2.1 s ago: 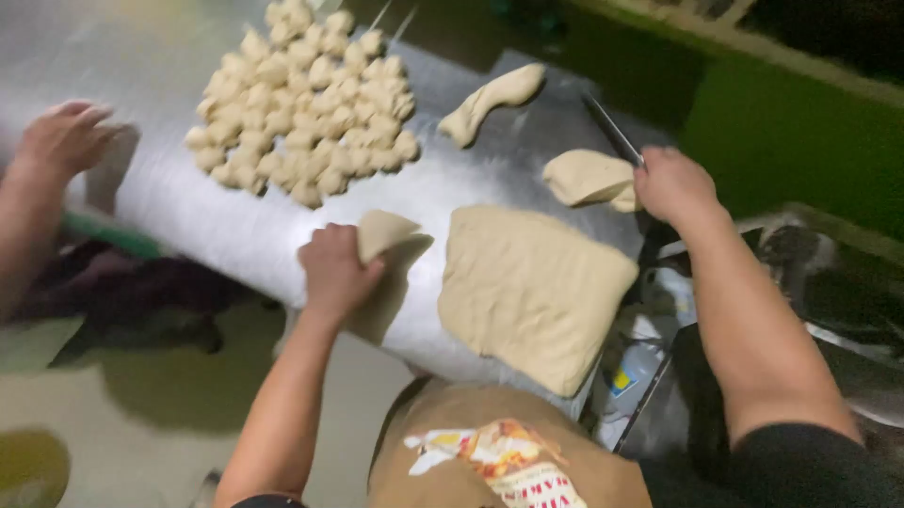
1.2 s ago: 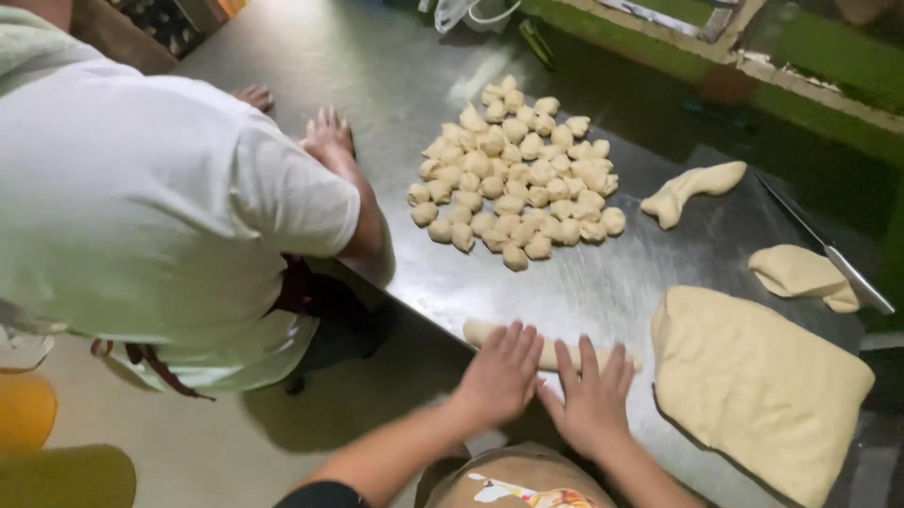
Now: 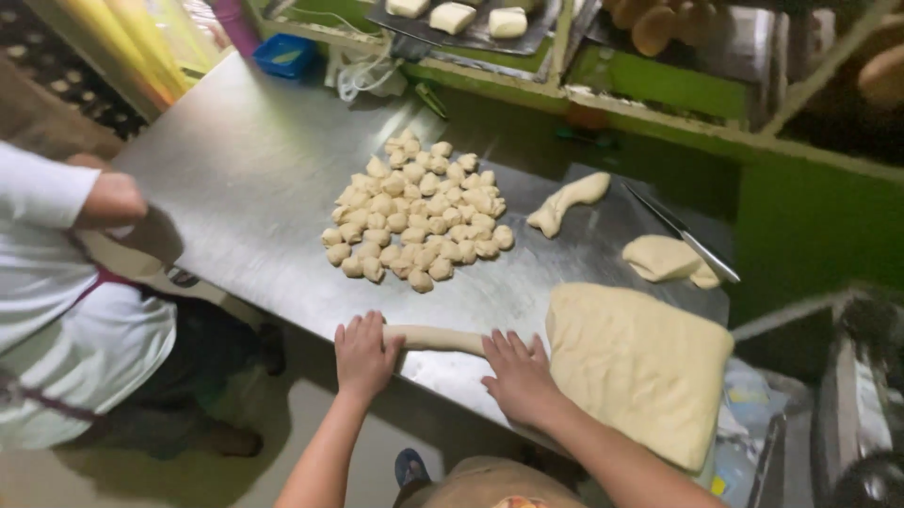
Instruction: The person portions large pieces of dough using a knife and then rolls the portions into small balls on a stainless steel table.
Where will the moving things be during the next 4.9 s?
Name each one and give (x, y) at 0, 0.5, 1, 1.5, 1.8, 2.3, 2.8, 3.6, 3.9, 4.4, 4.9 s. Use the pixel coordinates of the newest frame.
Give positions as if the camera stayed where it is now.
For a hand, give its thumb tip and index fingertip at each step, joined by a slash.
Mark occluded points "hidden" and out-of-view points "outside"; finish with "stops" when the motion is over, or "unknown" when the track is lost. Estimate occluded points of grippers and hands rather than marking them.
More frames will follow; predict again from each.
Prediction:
thick piece of dough: (438, 339) (427, 329) (387, 322) (349, 315) (348, 304) (319, 302) (345, 299) (325, 301) (324, 314) hidden hidden
left hand: (400, 335)/(379, 313) (427, 343)/(408, 291) (402, 269)/(398, 263) (350, 285)/(341, 288) (361, 276)/(321, 236) (314, 258)/(311, 265) (348, 262)/(344, 258) (340, 273)/(339, 262) (325, 262)/(323, 264) (369, 276)/(359, 273) (321, 276)/(309, 230)
right hand: (484, 378)/(486, 339) (462, 321)/(449, 306) (353, 254)/(377, 255) (354, 310)/(375, 321) (324, 260)/(321, 259) (300, 267)/(323, 281) (327, 234)/(319, 236) (319, 242)/(308, 248) (304, 283)/(342, 302) (315, 247)/(340, 268) (304, 252)/(311, 261)

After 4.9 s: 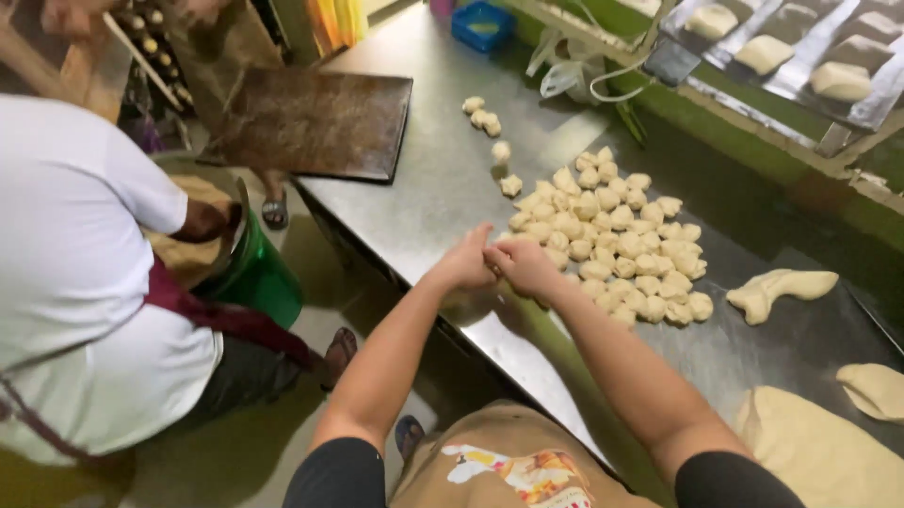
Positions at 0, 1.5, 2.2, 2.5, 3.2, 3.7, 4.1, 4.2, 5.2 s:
thick piece of dough: hidden hidden (450, 254) (454, 264) (390, 312) hidden hidden hidden hidden
long twisted dough strip: (781, 286) (781, 286) (781, 286) (781, 286) (781, 286) (781, 286) (751, 281) (750, 276) (626, 403)
left hand: (495, 280)/(491, 227) (468, 275)/(458, 240) (463, 273)/(437, 233) (466, 283)/(450, 268) (417, 322)/(385, 324) unknown
right hand: (487, 250)/(485, 260) (457, 244)/(453, 240) (459, 255)/(456, 217) (461, 248)/(451, 244) (490, 280)/(488, 254) (741, 320)/(747, 305) (747, 289)/(760, 257) (755, 275)/(763, 262) (560, 408)/(580, 366)

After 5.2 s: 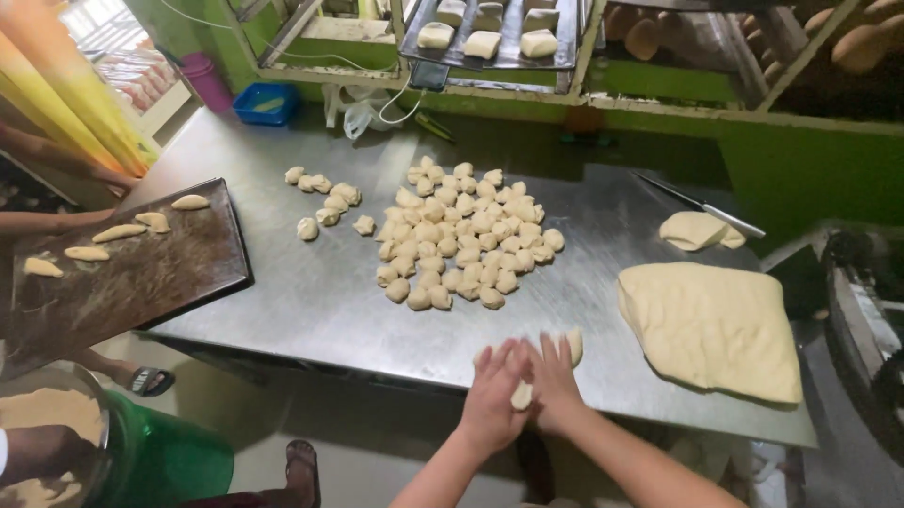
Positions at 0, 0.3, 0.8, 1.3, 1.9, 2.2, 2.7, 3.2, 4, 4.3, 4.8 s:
long twisted dough strip: (554, 354) (533, 343) (552, 364) (556, 352) (530, 270) (400, 336) (361, 341) (378, 342) (350, 331) (337, 321) (333, 307)
left hand: (536, 395)/(526, 349) (528, 330)/(506, 295) (551, 386)/(544, 351) (547, 369)/(536, 353) (547, 291)/(498, 227) (387, 279)/(396, 284) (358, 312)/(328, 270) (357, 292)/(355, 295) (359, 287)/(356, 289) (339, 274)/(329, 283) (347, 294)/(333, 293)
right hand: (512, 392)/(507, 347) (533, 333)/(541, 297) (563, 376)/(551, 350) (590, 357)/(580, 321) (537, 277)/(521, 267) (361, 269)/(389, 278) (341, 300)/(329, 293) (331, 281)/(363, 295) (313, 278)/(343, 294) (353, 306)/(357, 308) (340, 277)/(324, 277)

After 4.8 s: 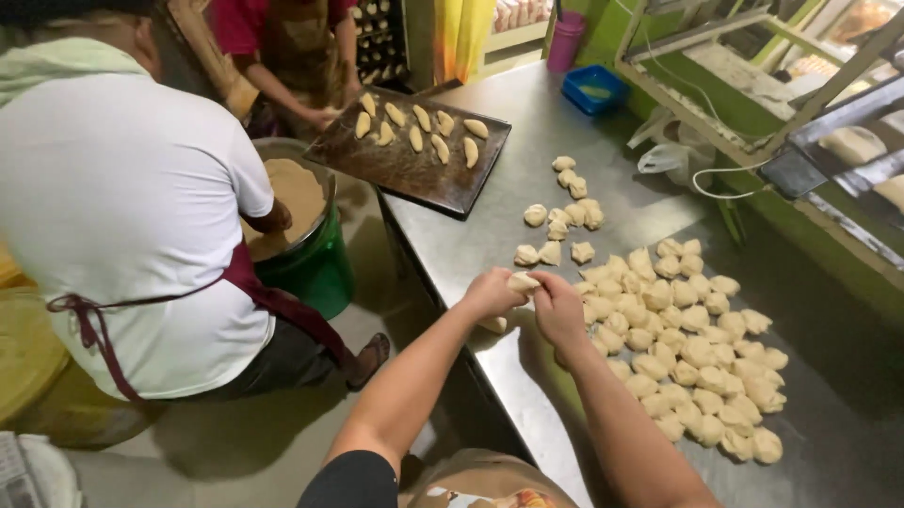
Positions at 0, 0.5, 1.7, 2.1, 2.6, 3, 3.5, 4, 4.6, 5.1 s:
long twisted dough strip: (508, 301) (501, 310) (431, 330) (505, 317) (474, 315) (488, 330) (499, 327) (510, 325) (502, 366) (506, 392)
left hand: (527, 301)/(517, 288) (526, 300)/(517, 288) (489, 321)/(477, 320) (516, 340)/(511, 323) (477, 312)/(469, 312) (487, 347)/(491, 301) (488, 327)/(479, 328) (513, 346)/(508, 318) (512, 362)/(485, 356) unknown
right hand: (537, 285)/(525, 274) (518, 316)/(526, 332) (509, 360)/(507, 363) (529, 318)/(520, 302) (426, 373)/(449, 395) (489, 331)/(493, 311) (480, 367)/(484, 385) (517, 324)/(510, 315) (591, 311)/(651, 299) outside

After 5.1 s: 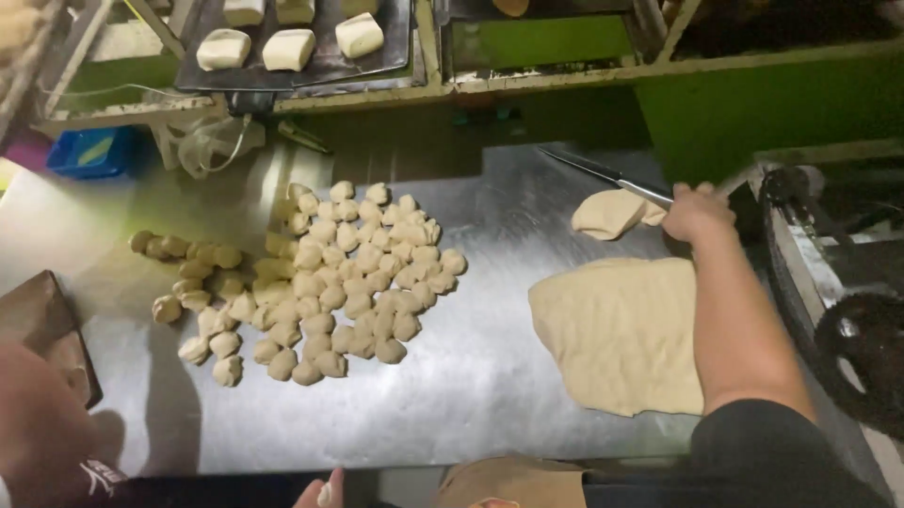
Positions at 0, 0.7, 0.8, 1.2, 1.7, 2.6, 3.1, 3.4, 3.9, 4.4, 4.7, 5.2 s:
kitchen knife: (619, 179) (577, 152) stops
long twisted dough strip: (318, 434) (350, 453) (356, 445) (349, 485) (461, 497) hidden hidden hidden hidden hidden hidden hidden
folded piece of dough: (613, 213) (585, 189) (571, 186) (449, 393) (448, 440) (441, 413) (443, 414) (446, 413) (447, 409) (446, 403) (442, 429) (416, 450)
right hand: (659, 206)/(674, 187) (586, 193)/(587, 176) (573, 188)/(580, 178) (410, 422)/(417, 343) (470, 459)/(441, 417) (531, 180)/(540, 145) outside outside outside (491, 136)/(526, 155) (561, 412)/(531, 408) outside

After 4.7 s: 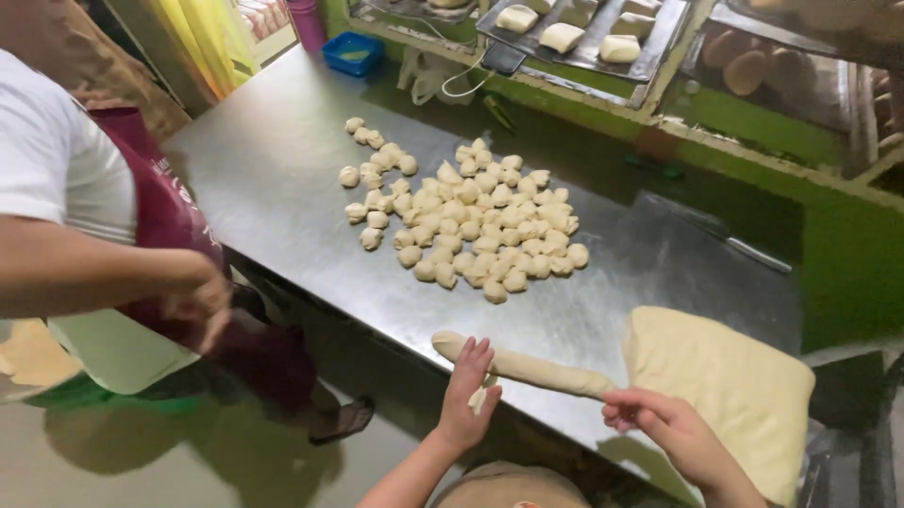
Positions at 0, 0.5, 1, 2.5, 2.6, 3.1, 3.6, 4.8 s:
folded piece of dough: (525, 368) (512, 362) (512, 362) (383, 307) (380, 305) (396, 307) (415, 315) (396, 313)
left hand: (497, 385)/(493, 351) (431, 438)/(438, 409) (408, 470)/(398, 491) (420, 269)/(416, 271) (422, 263)/(419, 268) (413, 270)/(392, 254) (428, 288)/(419, 288) (418, 269)/(393, 271)
right hand: (640, 404)/(607, 395) outside (581, 436)/(602, 408) (411, 268)/(437, 288) (419, 279)/(443, 288) (436, 257)/(430, 253) (421, 259)/(408, 264) (401, 282)/(413, 287)

